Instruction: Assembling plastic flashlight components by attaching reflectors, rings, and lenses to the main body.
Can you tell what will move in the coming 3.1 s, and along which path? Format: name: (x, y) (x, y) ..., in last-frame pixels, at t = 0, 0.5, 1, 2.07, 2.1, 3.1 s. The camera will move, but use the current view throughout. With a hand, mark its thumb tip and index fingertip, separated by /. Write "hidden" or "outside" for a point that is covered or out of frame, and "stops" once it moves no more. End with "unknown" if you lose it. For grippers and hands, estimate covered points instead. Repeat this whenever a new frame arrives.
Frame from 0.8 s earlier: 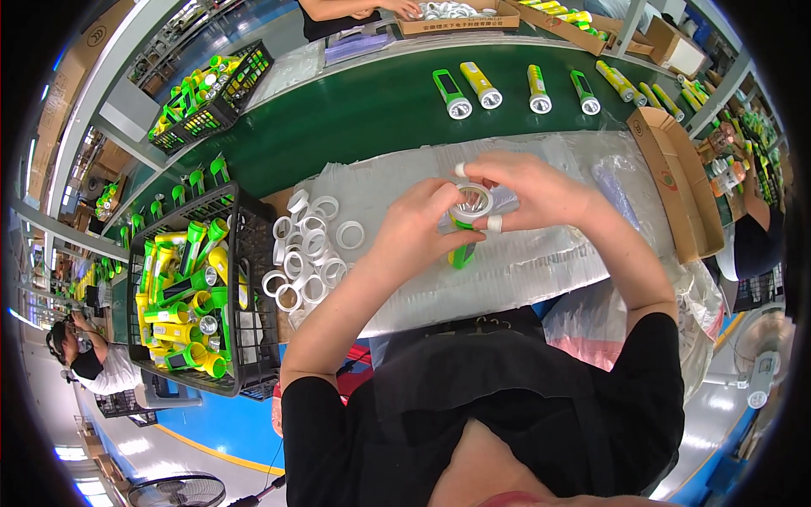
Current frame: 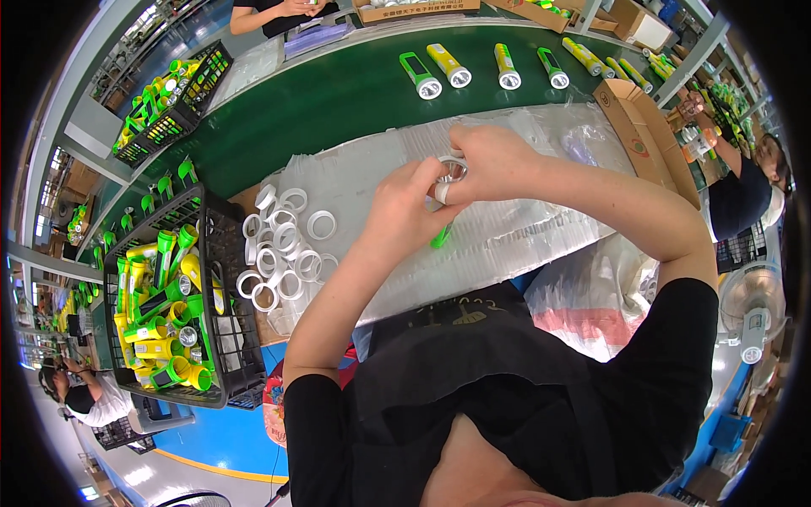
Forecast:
yellow and green flashlight: (442, 223) (444, 221) (445, 214) (442, 212) (443, 213) (446, 191)
white plastic ring: (450, 170) (455, 168) (456, 168) (452, 168) (455, 169) (463, 154)
left hand: (459, 202)/(441, 178) (461, 197)/(447, 175) (461, 194)/(444, 173) (464, 192)/(443, 172) (464, 192)/(444, 172) (443, 213)/(435, 182)
right hand: (446, 195)/(467, 157) (451, 190)/(469, 153) (456, 191)/(461, 156) (450, 178)/(480, 152) (449, 180)/(477, 153) (457, 156)/(440, 146)

